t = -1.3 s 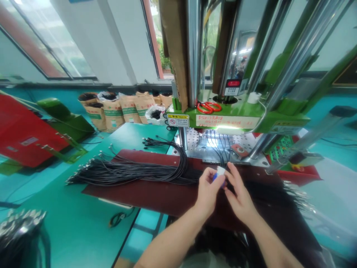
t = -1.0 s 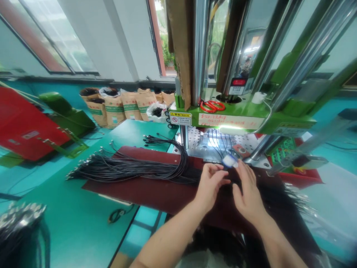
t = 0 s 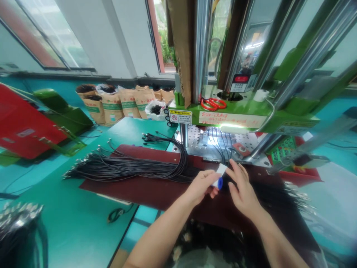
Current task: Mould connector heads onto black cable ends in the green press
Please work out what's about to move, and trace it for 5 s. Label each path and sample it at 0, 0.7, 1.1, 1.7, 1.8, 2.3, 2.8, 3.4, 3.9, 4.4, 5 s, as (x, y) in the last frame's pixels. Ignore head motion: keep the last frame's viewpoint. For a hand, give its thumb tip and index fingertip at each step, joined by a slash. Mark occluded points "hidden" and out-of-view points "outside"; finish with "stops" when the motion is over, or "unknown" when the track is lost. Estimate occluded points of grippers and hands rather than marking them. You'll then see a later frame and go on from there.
blue and white tape roll: (219, 181) (219, 173) (220, 177) (216, 176) (217, 177) (212, 182) (205, 180) (204, 164) (213, 124) (228, 120) (208, 186)
red-handled scissors: (210, 103) (210, 103) (210, 103) (210, 103) (210, 103) (210, 103) (210, 103) (210, 103) (210, 103) (211, 104) (203, 161)
left hand: (221, 174)/(217, 183) (223, 179)/(221, 171) (225, 181)/(221, 169) (218, 175)/(215, 169) (217, 175)/(214, 170) (218, 180)/(214, 178) (209, 176)/(203, 174) (203, 160)/(199, 159) (217, 116)/(215, 115) (232, 112)/(227, 108) (211, 187)/(210, 175)
right hand: (231, 182)/(232, 161) (234, 182)/(233, 163) (231, 186)/(228, 168) (226, 182)/(224, 174) (226, 181)/(224, 174) (217, 179)/(217, 181) (214, 172)/(216, 173) (210, 155)/(211, 154) (216, 104)/(211, 106) (217, 109)/(221, 104) (205, 173)/(208, 173)

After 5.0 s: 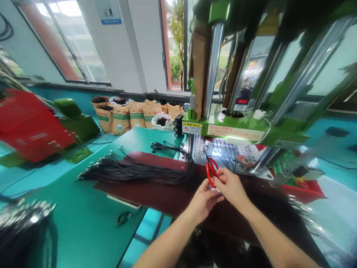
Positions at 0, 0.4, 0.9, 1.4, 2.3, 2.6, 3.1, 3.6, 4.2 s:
blue and white tape roll: (216, 191) (202, 200) (208, 195) (214, 203) (218, 208) stops
red-handled scissors: (211, 167) (194, 179) (188, 214) (205, 234) (215, 227) (215, 229) (216, 231) (217, 234) (218, 234)
left hand: (220, 191)/(217, 180) (200, 179)/(200, 175) (188, 197)/(198, 215) (213, 223)/(215, 247) (221, 213)/(227, 242) (222, 213)/(228, 243) (224, 218)/(228, 245) (226, 226)/(228, 248) (229, 232)/(228, 249)
right hand: (214, 178)/(216, 179) (197, 186)/(199, 187) (214, 193)/(213, 189) (226, 205)/(223, 197) (230, 208)/(227, 200) (231, 208)/(227, 200) (232, 208)/(227, 201) stops

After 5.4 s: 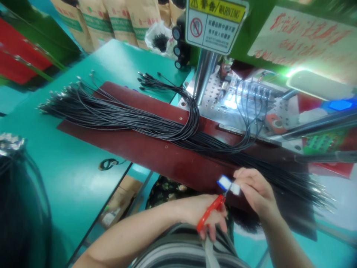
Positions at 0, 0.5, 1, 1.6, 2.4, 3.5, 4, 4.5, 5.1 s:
blue and white tape roll: (224, 183) (225, 182) (225, 182) (225, 179) (232, 191) (246, 193) hidden outside outside
red-handled scissors: (215, 208) (216, 208) (216, 208) (215, 204) (215, 207) (188, 185) (199, 192) outside (328, 18)
left hand: (222, 228)/(225, 215) (223, 225)/(225, 214) (219, 223)/(224, 215) (224, 208)/(218, 220) (218, 227)/(223, 218) (191, 212)/(204, 209) (221, 243)/(225, 202) outside outside
right hand: (241, 184)/(240, 179) (241, 184)/(240, 182) (241, 185)/(240, 181) (251, 192)/(251, 191) (245, 192)/(234, 169) (246, 181)/(249, 159) unknown

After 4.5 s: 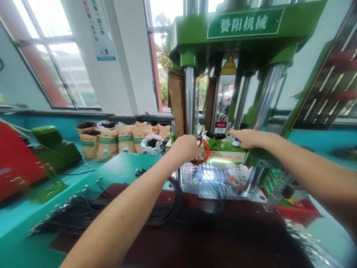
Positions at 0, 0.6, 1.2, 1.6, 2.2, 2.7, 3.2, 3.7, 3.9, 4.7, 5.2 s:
red-handled scissors: (201, 150) (209, 145) (209, 143) (206, 142) (207, 142) (200, 143) stops
left hand: (201, 148)/(194, 152) (208, 142)/(205, 139) (208, 141)/(204, 138) (204, 141)/(199, 138) (207, 137)/(203, 136) (214, 198)/(210, 189) (202, 207)/(205, 200) (195, 203)/(201, 201) (192, 205)/(199, 204) (201, 212)/(197, 223) (197, 211)/(202, 210)
right hand: (243, 144)/(229, 135) (233, 142)/(232, 140) (244, 141)/(241, 140) (258, 153)/(250, 150) (269, 189)/(261, 177) (234, 217)/(228, 183) (214, 228)/(217, 195) (208, 225)/(192, 216) (210, 228)/(189, 222) (207, 239)/(193, 232) (226, 240)/(208, 230)

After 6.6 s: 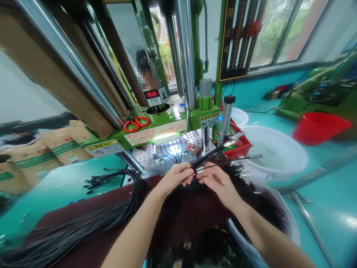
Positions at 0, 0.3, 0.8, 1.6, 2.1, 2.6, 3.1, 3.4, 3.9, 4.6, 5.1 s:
small bunch of black cables with metal plugs: (195, 170) (197, 164) (198, 163) (202, 164) (203, 165) (204, 168) (205, 168) (206, 169) (205, 171) (204, 173) (202, 173)
left hand: (194, 170)/(192, 177) (200, 167)/(196, 170) (198, 164)/(195, 168) (199, 167)/(196, 170) (199, 166)/(198, 171) (200, 169)/(199, 174) (204, 170)/(201, 178) (205, 172)/(202, 178) (198, 175)/(203, 173) (199, 178)/(198, 179) (200, 186)/(201, 171)
right hand: (206, 178)/(203, 169) (210, 155)/(209, 149) (214, 152)/(215, 150) (226, 151)/(220, 151) (219, 153)/(222, 156) (226, 152)/(232, 159) (224, 157)/(225, 157) (225, 158)/(218, 156) (219, 163)/(216, 155) (219, 161)/(216, 161) (218, 159)/(215, 162)

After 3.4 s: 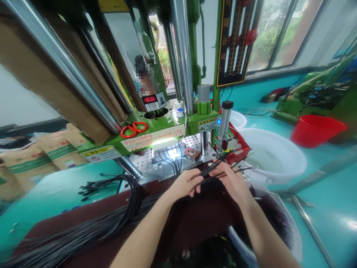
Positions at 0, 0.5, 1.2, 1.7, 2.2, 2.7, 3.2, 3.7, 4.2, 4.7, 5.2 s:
small bunch of black cables with metal plugs: (205, 174) (205, 176) (203, 178) (201, 179) (191, 248) (201, 230) (200, 224) (206, 227) (204, 244) (188, 245) (181, 252)
long metal mould insert bar: hidden (169, 177) (169, 177) (169, 177) (169, 177) (169, 177) (169, 177) (169, 177) (169, 177) (169, 177) (186, 179)
left hand: (204, 177)/(201, 184) (197, 180)/(202, 178) (198, 183)/(197, 184) (199, 192)/(199, 176) (199, 230)/(202, 249) (212, 208)/(215, 217) (211, 209)/(215, 223) (209, 223)/(216, 228) (218, 206)/(222, 218) (193, 190)/(197, 197) (184, 197)/(187, 203)
right hand: (224, 163)/(217, 161) (218, 169)/(215, 160) (218, 166)/(216, 167) (217, 165)/(214, 167) (189, 220)/(181, 219) (215, 190)/(216, 191) (212, 198)/(204, 190) (206, 197)/(198, 196) (200, 190)/(189, 192) (192, 171)/(186, 169) (203, 180)/(206, 182)

